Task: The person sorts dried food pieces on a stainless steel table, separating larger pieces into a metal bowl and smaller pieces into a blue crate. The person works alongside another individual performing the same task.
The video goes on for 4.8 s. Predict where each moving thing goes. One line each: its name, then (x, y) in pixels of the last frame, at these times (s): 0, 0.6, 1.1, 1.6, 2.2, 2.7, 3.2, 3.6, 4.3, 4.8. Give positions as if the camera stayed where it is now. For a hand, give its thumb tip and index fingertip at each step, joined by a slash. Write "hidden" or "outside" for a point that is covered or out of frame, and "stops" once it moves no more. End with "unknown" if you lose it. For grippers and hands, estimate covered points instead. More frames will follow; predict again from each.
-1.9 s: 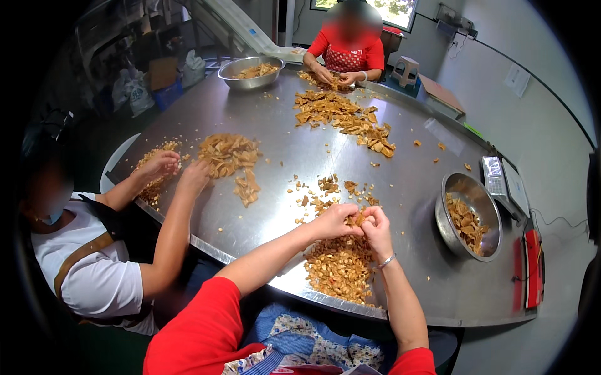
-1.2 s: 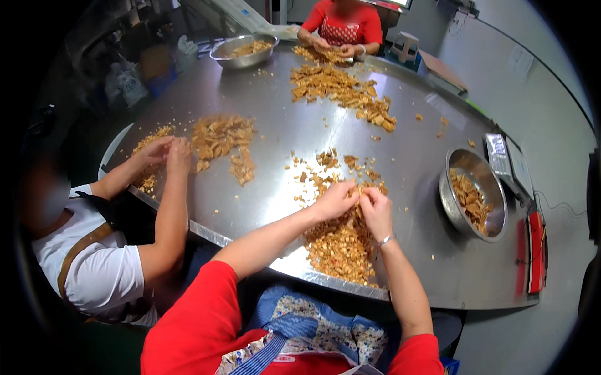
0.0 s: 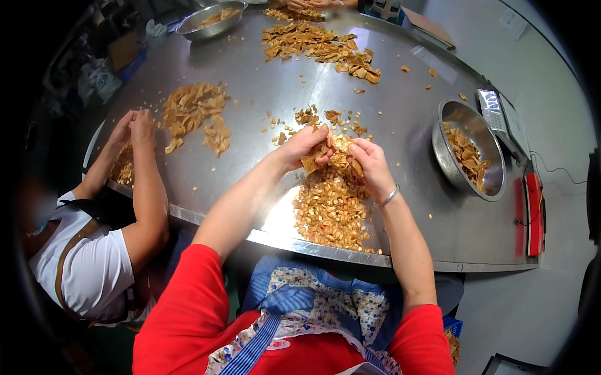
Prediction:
handful of large dried food slices: (334, 152) (339, 144) (334, 155) (336, 150) (318, 152) (460, 123) hidden hidden hidden hidden
brown dried food slice: hidden hidden hidden hidden hidden hidden hidden hidden (466, 154) (430, 155)
left hand: (333, 133)/(330, 146) (341, 149)/(334, 152) (336, 153)/(336, 152) (331, 151)/(326, 153) (334, 151)/(333, 149) (479, 114)/(474, 118) (452, 139)/(465, 131) (448, 117)/(447, 115) (464, 158)/(464, 152) (428, 162)/(428, 159)
right hand: (350, 146)/(344, 149) (346, 150)/(357, 155) (347, 147)/(346, 164) (345, 159)/(356, 158) (354, 145)/(356, 156) (332, 153)/(331, 146) (322, 158)/(319, 154) (381, 170)/(381, 172) (481, 165)/(483, 165) (428, 160)/(428, 169)

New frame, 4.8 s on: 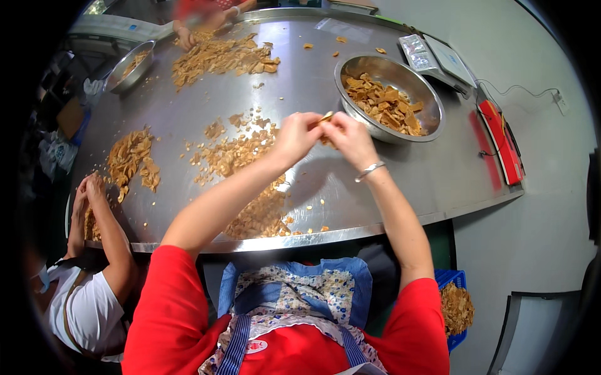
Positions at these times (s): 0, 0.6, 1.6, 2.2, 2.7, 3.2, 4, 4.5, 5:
brown dried food slice: (326, 119) (262, 154) (360, 77) hidden hidden hidden hidden hidden hidden
bunch of brown dried food slices: hidden hidden hidden (266, 158) (243, 146) (242, 145) (243, 149) stops
left hand: (325, 127)/(327, 124) (264, 153)/(267, 153) (365, 83)/(360, 72) (264, 156)/(271, 153) (241, 147)/(243, 139) (235, 143)/(238, 135) (241, 152)/(243, 138) (243, 148)/(246, 142) (243, 151)/(238, 145)
right hand: (323, 125)/(330, 134) (289, 154)/(285, 158) (272, 170)/(273, 174) (269, 164)/(266, 154) (248, 145)/(250, 141) (248, 152)/(247, 142) (249, 150)/(252, 148) (250, 150)/(254, 149) (252, 146)/(255, 147)

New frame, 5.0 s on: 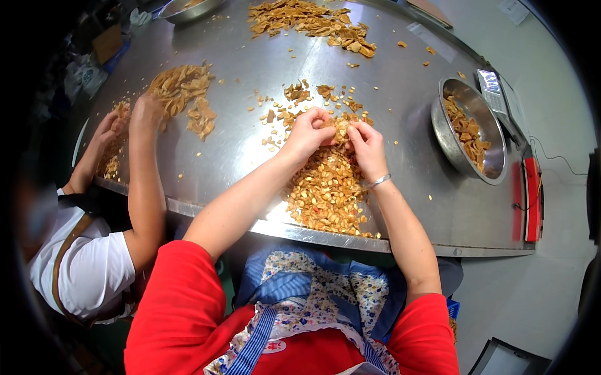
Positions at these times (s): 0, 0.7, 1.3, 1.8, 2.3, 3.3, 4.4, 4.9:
bunch of brown dried food slices: (340, 129) (336, 124) (297, 100) (269, 104) (280, 102) (285, 105) (332, 121) (331, 117)
left hand: (336, 129)/(331, 121) (330, 130)/(328, 124) (296, 96)/(295, 94) (263, 91)/(267, 91) (278, 90)/(279, 86) (285, 93)/(285, 88) (331, 115)/(333, 117) (333, 114)/(335, 116)
right hand: (347, 128)/(347, 129) (341, 133)/(345, 129) (349, 141)/(343, 134) (463, 150)/(460, 152) (322, 89)/(323, 83) (327, 131)/(326, 117) (338, 124)/(344, 122) (343, 122)/(348, 119)

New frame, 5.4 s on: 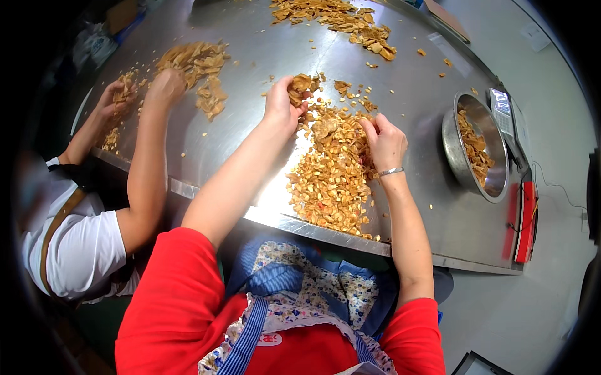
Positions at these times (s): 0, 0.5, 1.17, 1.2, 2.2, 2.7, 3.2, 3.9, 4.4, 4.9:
bunch of brown dried food slices: (300, 89) (309, 109) (352, 121) (354, 122) (315, 102) (309, 108) (328, 130) (329, 128) (316, 110) (322, 109)
left hand: (291, 79)/(299, 80) (314, 85)/(312, 86) (349, 127)/(350, 116) (348, 126)/(351, 117) (320, 81)/(329, 87) (316, 90)/(319, 90) (349, 115)/(347, 115) (345, 109)/(343, 112) (332, 90)/(328, 90) (340, 102)/(334, 103)
right hand: (370, 125)/(373, 124) (332, 122)/(331, 121) (365, 119)/(362, 122) (367, 119)/(363, 122) (371, 122)/(372, 113) (375, 123)/(376, 120) (358, 123)/(352, 129) (359, 122)/(361, 113) (358, 120)/(363, 124) (364, 125)/(369, 123)

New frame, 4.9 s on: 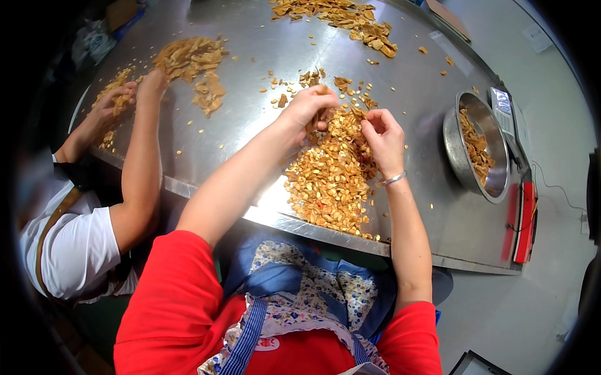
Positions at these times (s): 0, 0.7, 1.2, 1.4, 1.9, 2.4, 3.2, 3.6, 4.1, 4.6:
bunch of brown dried food slices: (321, 105) (310, 92) (292, 78) (283, 80) (471, 104) hidden hidden hidden hidden hidden
left hand: (340, 99)/(333, 99) (314, 70)/(319, 77) (288, 58)/(300, 62) (279, 63)/(293, 62) (482, 72)/(478, 92) (469, 145)/(467, 141) (344, 114)/(344, 112) (330, 110)/(333, 113) (317, 107)/(323, 104) (320, 96)/(324, 100)
right hand: (364, 122)/(369, 120) (379, 111)/(375, 108) (352, 142)/(349, 135) (338, 145)/(340, 138) (333, 138)/(343, 118) (325, 148)/(328, 140) (352, 116)/(351, 113) (336, 130)/(333, 126) (388, 122)/(386, 119) (358, 108)/(357, 108)

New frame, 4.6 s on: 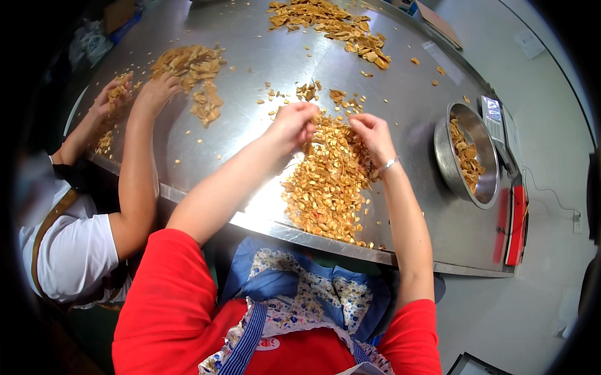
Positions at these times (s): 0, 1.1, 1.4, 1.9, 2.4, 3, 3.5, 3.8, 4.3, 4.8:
left hand: (315, 109)/(319, 113) (279, 114)/(273, 112) (295, 104)/(300, 103) (284, 90)/(286, 88) (278, 85)/(279, 87) (297, 85)/(305, 80) (304, 135)/(322, 131) (366, 105)/(374, 104) (480, 169)/(478, 159) (416, 85)/(413, 81)
right hand: (351, 121)/(350, 120) (363, 138)/(361, 135) (360, 135)/(360, 131) (344, 157)/(338, 143) (378, 123)/(378, 119) (336, 92)/(338, 90) (369, 152)/(359, 146) (387, 143)/(380, 142) (378, 152)/(375, 151) (387, 122)/(387, 118)

